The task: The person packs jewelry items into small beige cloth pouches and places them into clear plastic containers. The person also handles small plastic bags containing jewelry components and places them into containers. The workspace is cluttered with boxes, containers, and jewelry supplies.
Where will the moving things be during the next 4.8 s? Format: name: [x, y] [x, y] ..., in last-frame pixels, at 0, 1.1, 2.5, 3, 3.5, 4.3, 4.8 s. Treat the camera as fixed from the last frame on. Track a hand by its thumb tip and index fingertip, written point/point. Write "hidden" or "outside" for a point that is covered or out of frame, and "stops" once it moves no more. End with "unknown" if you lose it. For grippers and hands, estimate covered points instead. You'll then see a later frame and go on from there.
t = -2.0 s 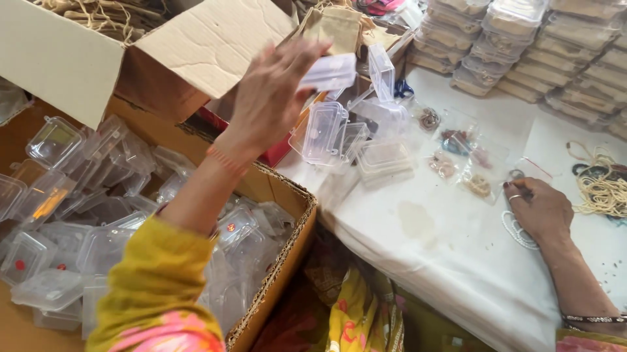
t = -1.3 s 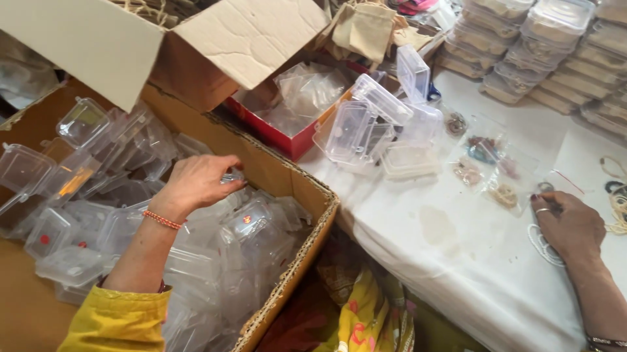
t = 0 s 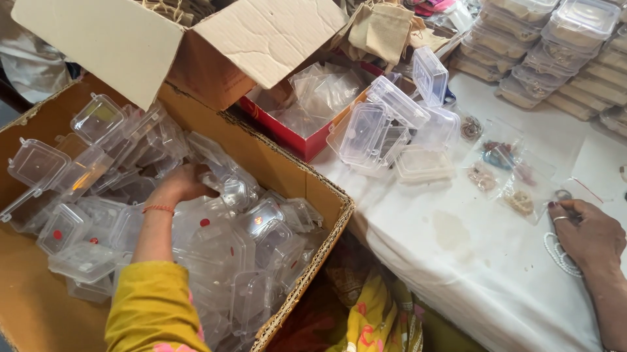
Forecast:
clear rectangular plastic container: [223, 182] [234, 185] [401, 73] stops
left hand: [213, 196]/[211, 176] [242, 200]/[243, 178] outside unknown
right hand: [552, 210]/[563, 210] [544, 213]/[551, 209] [545, 213]/[548, 213] [544, 214]/[545, 214] [546, 213]/[549, 214] [553, 219]/[555, 207] [552, 221]/[552, 207]

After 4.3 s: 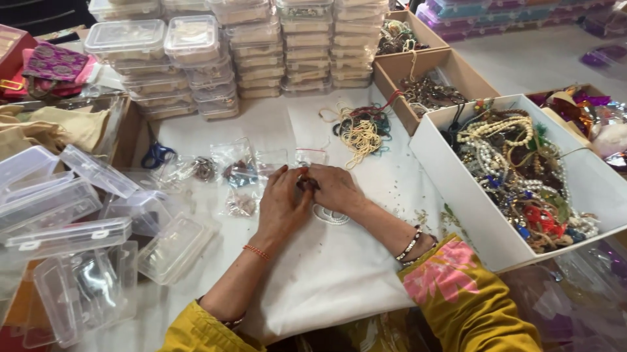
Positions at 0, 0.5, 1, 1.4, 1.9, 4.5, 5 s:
beige drawstring cloth pouch: hidden hidden hidden hidden hidden [5, 174] outside
left hand: [307, 190]/[302, 169] [307, 193]/[305, 175] [302, 189]/[302, 175] [287, 180]/[289, 168] [10, 140]/outside [55, 220]/[31, 202] unknown
right hand: [309, 185]/[304, 176] [311, 187]/[302, 178] [310, 185]/[304, 178] [305, 184]/[303, 176] [304, 185]/[306, 181] [301, 192]/[304, 188] [301, 193]/[303, 189]

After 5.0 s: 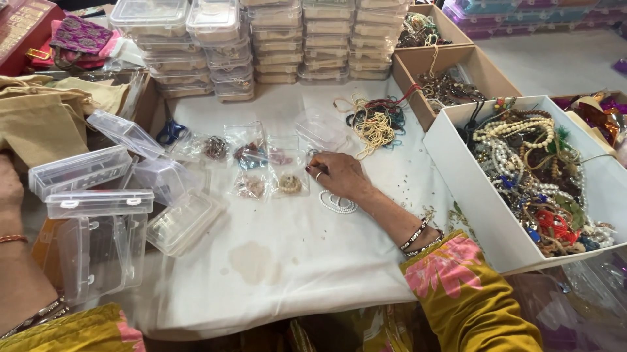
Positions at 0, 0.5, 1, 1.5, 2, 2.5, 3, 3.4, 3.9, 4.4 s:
beige drawstring cloth pouch: [28, 102] [15, 44] [335, 149] [301, 158] [341, 137] [315, 128] [267, 130] [253, 128] [287, 132] [290, 135]
right hand: [311, 172]/[313, 169] [311, 171]/[314, 168] [342, 131]/[321, 124] [324, 150]/[320, 150] [359, 130]/[354, 127] [325, 157]/[321, 138] [341, 146]/[344, 132] [322, 169]/[318, 142] [332, 156]/[339, 135] [328, 155]/[333, 128]

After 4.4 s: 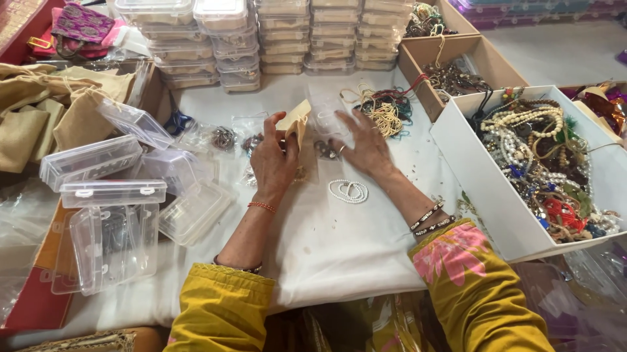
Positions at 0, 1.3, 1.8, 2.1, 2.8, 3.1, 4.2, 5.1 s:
small clear plastic container: [330, 117] [366, 81] [361, 111] stops
beige drawstring cloth pouch: [296, 121] [289, 120] [255, 109] [291, 117] [328, 139] [330, 140] [322, 98] [322, 98]
left hand: [291, 135]/[280, 115] [283, 132]/[276, 112] [251, 118]/[239, 106] [283, 131]/[278, 117] [312, 134]/[292, 107] [324, 147]/[313, 117] [295, 137]/[292, 117] [188, 224]/[145, 199]
right hand: [332, 143]/[338, 115] [377, 115]/[368, 109] [304, 184]/[296, 159] [315, 168]/[307, 161] [340, 133]/[337, 120] [342, 130]/[339, 118] [335, 138]/[333, 128] [317, 150]/[317, 143]

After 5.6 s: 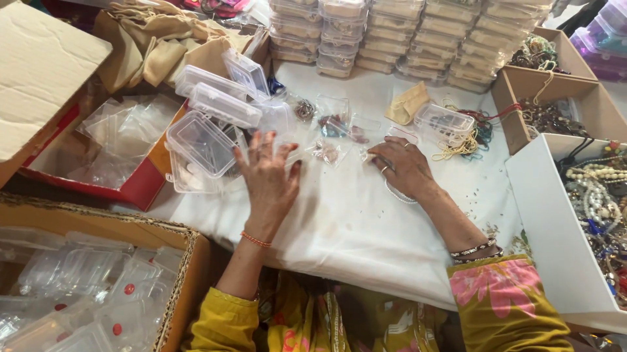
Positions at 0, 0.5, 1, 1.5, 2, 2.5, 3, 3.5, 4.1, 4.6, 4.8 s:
clear plastic container with red sticker: [225, 106] [228, 129] stops
beige drawstring cloth pouch: hidden hidden hidden hidden hidden hidden hidden hidden [184, 26] [378, 104] [368, 132]
small plastic bag of beige beads: [368, 156] [376, 147] [383, 149] [388, 153] [376, 146] [381, 145] [381, 150] [380, 155] [384, 157] [390, 157] [392, 156]
open clear hinged plastic container: [201, 152] [198, 165] stops
left hand: [300, 166]/[295, 148] [367, 136]/[372, 133] [372, 147]/[375, 142] [367, 153]/[376, 150] [356, 142]/[365, 140] [372, 145]/[373, 138] [352, 133]/[355, 122] [254, 55]/[252, 47] [171, 31]/[167, 28] [343, 82]/[345, 84] [338, 110]/[334, 108]
right hand: [375, 162]/[372, 151] [378, 155]/[381, 138] [385, 152]/[384, 144] [396, 159]/[388, 147] [378, 156]/[382, 138] [381, 150]/[381, 138] [386, 150]/[387, 141] [383, 156]/[385, 146] [385, 158]/[387, 146] [388, 157]/[388, 147] [391, 164]/[390, 150]

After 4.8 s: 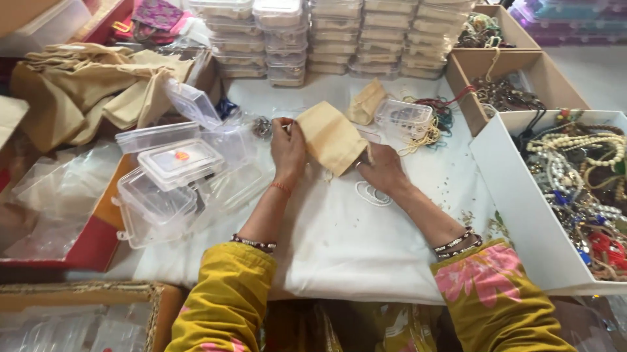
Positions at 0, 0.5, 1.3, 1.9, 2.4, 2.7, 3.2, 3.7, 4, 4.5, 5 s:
beige drawstring cloth pouch: [331, 138] [337, 133] [338, 132] [330, 123] [329, 123] [341, 126] [340, 130] [327, 136] [324, 134] [332, 133] [360, 153]
small plastic bag of beige beads: [357, 160] [360, 158] [364, 156] [359, 149] [342, 153] [353, 158] [362, 156] [363, 151] [359, 151] hidden hidden
left hand: [298, 122]/[294, 120] [362, 168]/[352, 151] [350, 156]/[347, 151] [329, 143]/[332, 139] [340, 160]/[337, 137] [338, 164]/[343, 133] [342, 165]/[351, 140] [348, 157]/[349, 137] [346, 157]/[349, 135] [352, 165]/[357, 141] [329, 155]/[347, 131]
right hand: [359, 165]/[356, 152] [364, 163]/[361, 152] [362, 161]/[358, 148] [361, 148]/[363, 138] [346, 160]/[351, 145] [348, 160]/[354, 145] [353, 160]/[360, 145] [356, 156]/[372, 128] [356, 155]/[361, 127] [359, 163]/[368, 118] [380, 145]/[382, 116]

